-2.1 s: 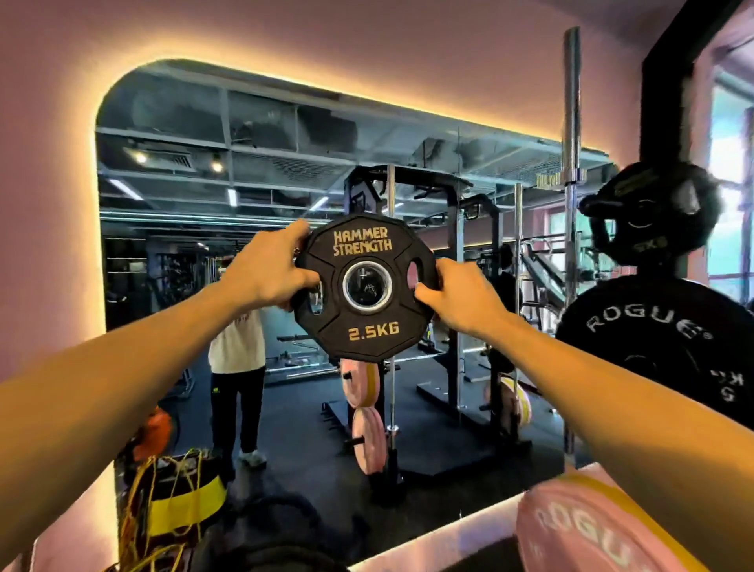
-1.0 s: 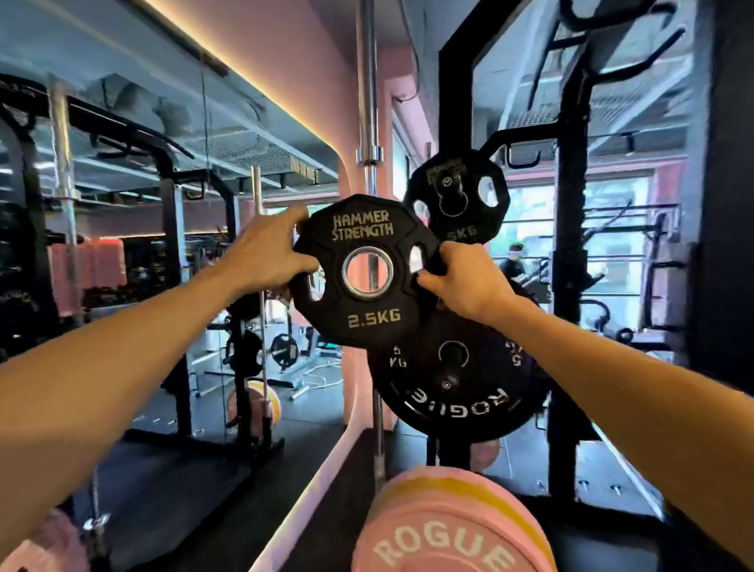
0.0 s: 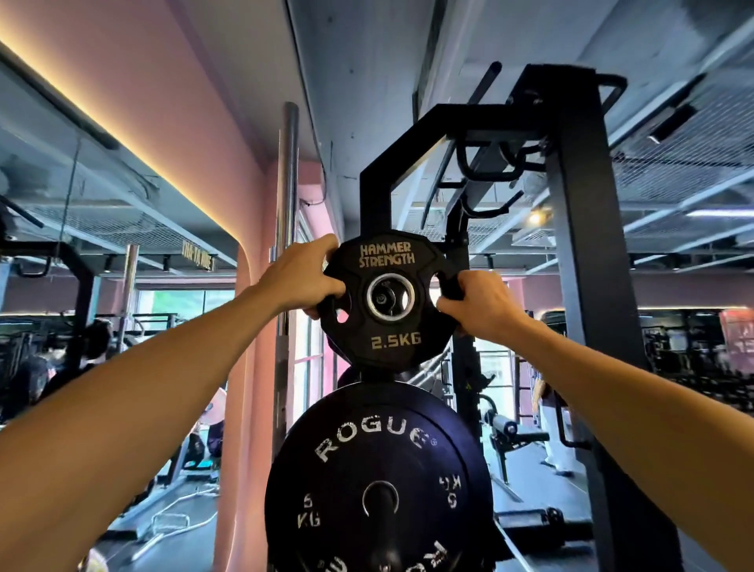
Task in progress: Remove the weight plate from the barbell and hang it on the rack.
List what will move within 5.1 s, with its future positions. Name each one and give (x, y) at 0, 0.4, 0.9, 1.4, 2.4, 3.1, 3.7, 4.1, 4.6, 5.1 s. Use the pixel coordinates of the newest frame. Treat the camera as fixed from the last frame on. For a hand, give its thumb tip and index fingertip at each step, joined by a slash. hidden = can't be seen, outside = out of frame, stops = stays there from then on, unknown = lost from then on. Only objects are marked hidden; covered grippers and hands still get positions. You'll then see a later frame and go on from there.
black Hammer Strength 2.5 kg plate: (390, 297) (380, 299) (379, 308) (378, 313) (379, 310) (377, 319) stops
left hand: (336, 288)/(336, 263) (334, 291)/(335, 269) (342, 299)/(342, 275) (344, 304)/(343, 280) (346, 307)/(343, 286) (326, 408)/(302, 402) (316, 462)/(284, 451) (321, 463)/(292, 438) (321, 464)/(300, 437) (317, 462)/(293, 449)
right hand: (442, 299)/(454, 306) (423, 302)/(436, 309) (417, 312)/(425, 317) (414, 313)/(423, 318) (410, 313)/(419, 316) (426, 425)/(452, 410) (441, 473)/(480, 443) (435, 470)/(469, 441) (431, 463)/(453, 445) (435, 462)/(449, 451)

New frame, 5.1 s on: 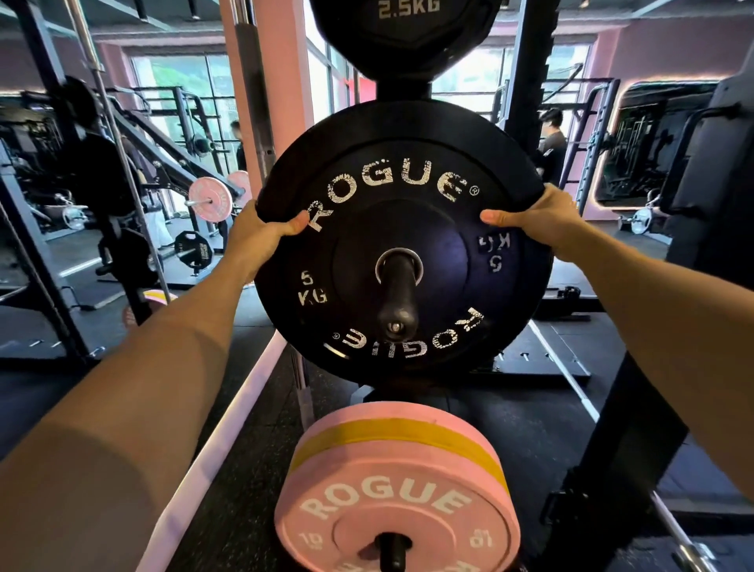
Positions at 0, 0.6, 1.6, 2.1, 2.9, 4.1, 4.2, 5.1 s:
black Rogue 5 kg bumper plate: (399, 262) (390, 327) hidden hidden hidden hidden hidden outside
left hand: (312, 211)/(285, 199) (267, 245)/(237, 232) outside/(695, 254) unknown
right hand: (477, 216)/(498, 206) (512, 234)/(536, 225) unknown

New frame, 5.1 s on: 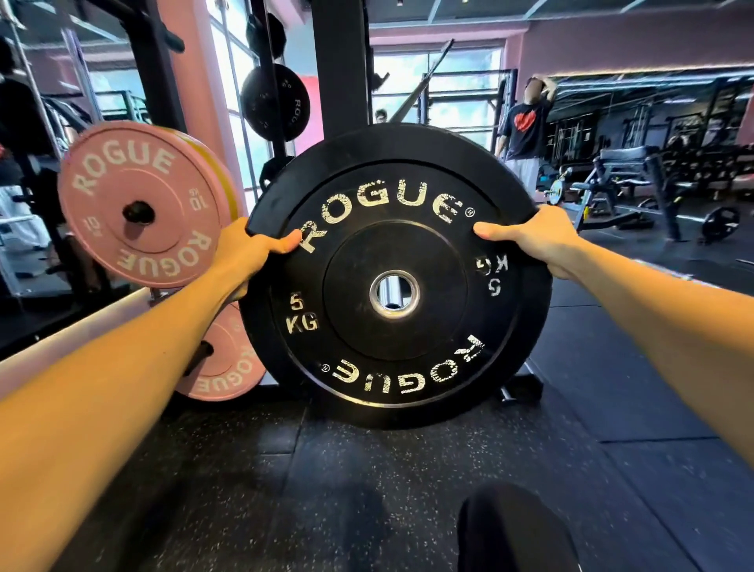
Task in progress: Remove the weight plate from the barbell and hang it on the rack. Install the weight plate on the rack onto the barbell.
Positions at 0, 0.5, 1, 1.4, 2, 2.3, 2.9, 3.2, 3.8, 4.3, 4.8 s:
black Rogue 5 kg bumper plate: (394, 289) (393, 308) (390, 315) (391, 305) (390, 286) (390, 276) (390, 264) (389, 262) (388, 262) (379, 265) (379, 265)
left hand: (302, 236)/(282, 224) (315, 266)/(296, 253) (322, 272)/(300, 260) (321, 270)/(298, 259) (328, 252)/(310, 241) (334, 245)/(316, 235) (338, 238)/(323, 230) (339, 235)/(326, 226) (345, 242)/(318, 230) (350, 227)/(337, 211) outside
right hand: (473, 231)/(493, 229) (464, 259)/(481, 251) (453, 268)/(471, 262) (444, 259)/(469, 251) (430, 241)/(449, 233) (426, 235)/(444, 229) (420, 228)/(434, 221) (421, 228)/(433, 223) (424, 240)/(441, 222) (431, 221)/(444, 207) outside

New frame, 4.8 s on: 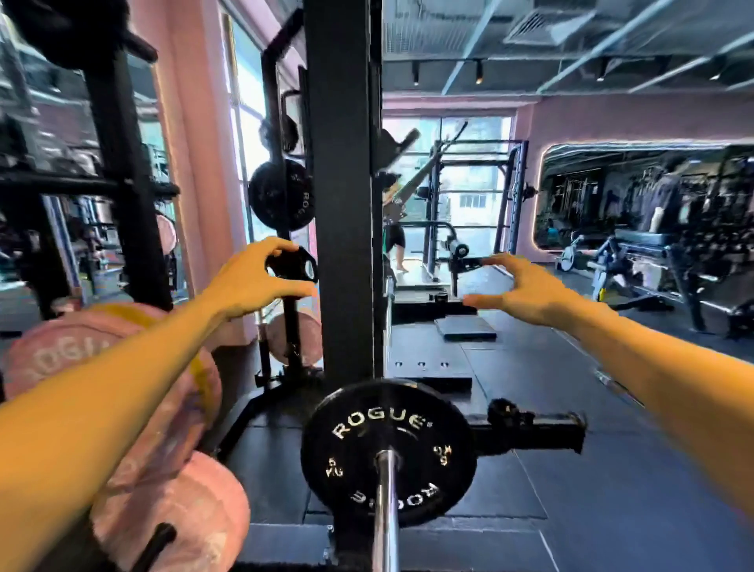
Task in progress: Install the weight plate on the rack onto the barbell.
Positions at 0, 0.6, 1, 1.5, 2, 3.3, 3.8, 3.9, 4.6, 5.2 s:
black Hammer Strength 2.5 kg plate: (61, 19) (61, 19) (61, 19) (61, 19) (61, 19) (65, 0) outside outside outside outside
left hand: (316, 276)/(300, 236) outside outside outside outside outside outside outside outside outside
right hand: (463, 283)/(480, 247) outside outside outside outside outside outside outside outside outside

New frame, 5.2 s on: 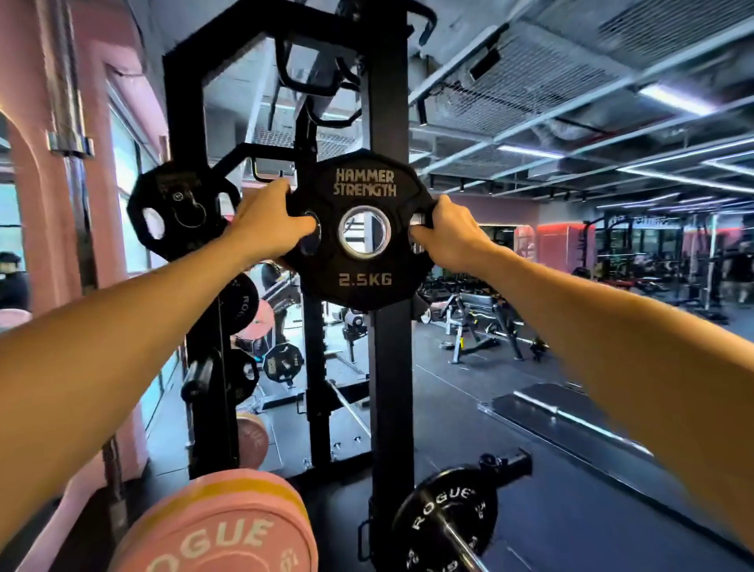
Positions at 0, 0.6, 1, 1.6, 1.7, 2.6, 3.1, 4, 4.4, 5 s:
black Hammer Strength 2.5 kg plate: (364, 231) (605, 266) (603, 277) (533, 301) (525, 310) (539, 518) outside outside outside outside
left hand: (320, 219)/(306, 210) (562, 256)/(541, 249) (568, 268)/(560, 262) (510, 297)/(500, 292) (503, 306)/(492, 301) (521, 531)/(510, 529) outside outside outside outside
right hand: (420, 228)/(436, 217) (664, 265)/(671, 261) (645, 274)/(657, 266) (556, 294)/(561, 291) (548, 302)/(554, 298) (559, 505)/(561, 495) outside outside outside outside

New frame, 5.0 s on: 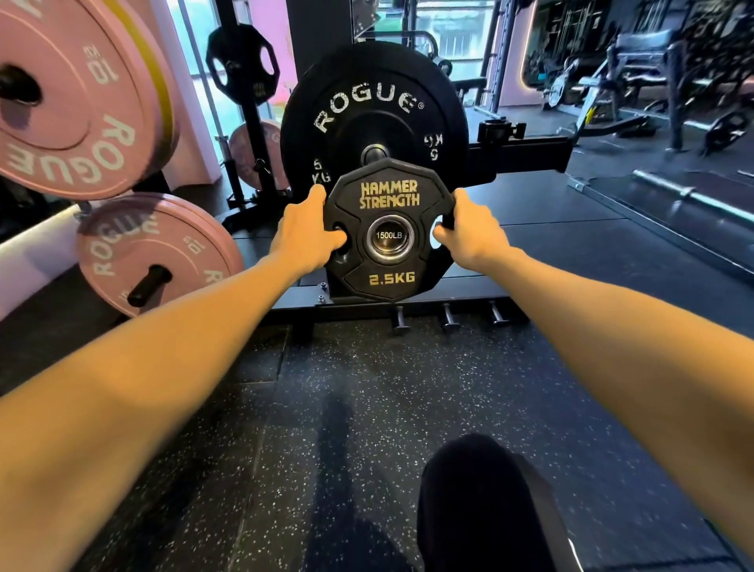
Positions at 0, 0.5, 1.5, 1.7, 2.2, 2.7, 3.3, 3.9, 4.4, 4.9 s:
black Hammer Strength 2.5 kg plate: (390, 235) (386, 210) (378, 164) (377, 158) (378, 158) (376, 143) stops
black barbell collar clamp: (498, 132) (498, 132) (498, 132) (498, 132) (498, 132) (498, 132) (498, 132) (498, 132) (500, 130) (509, 90)
left hand: (338, 234)/(323, 214) (342, 214)/(328, 192) (337, 174)/(327, 162) (343, 173)/(331, 158) (348, 173)/(328, 162) (378, 99)/(358, 92) (470, 28)/(453, 13) (501, 111)/(489, 97) (493, 136)/(488, 129) (501, 104)/(499, 92)
right hand: (439, 225)/(448, 213) (428, 207)/(438, 195) (407, 163)/(417, 164) (406, 162)/(416, 162) (404, 164)/(419, 159) (425, 104)/(450, 92) (516, 30)/(534, 20) (525, 115)/(531, 108) (516, 133)/(517, 130) (528, 97)/(530, 92)

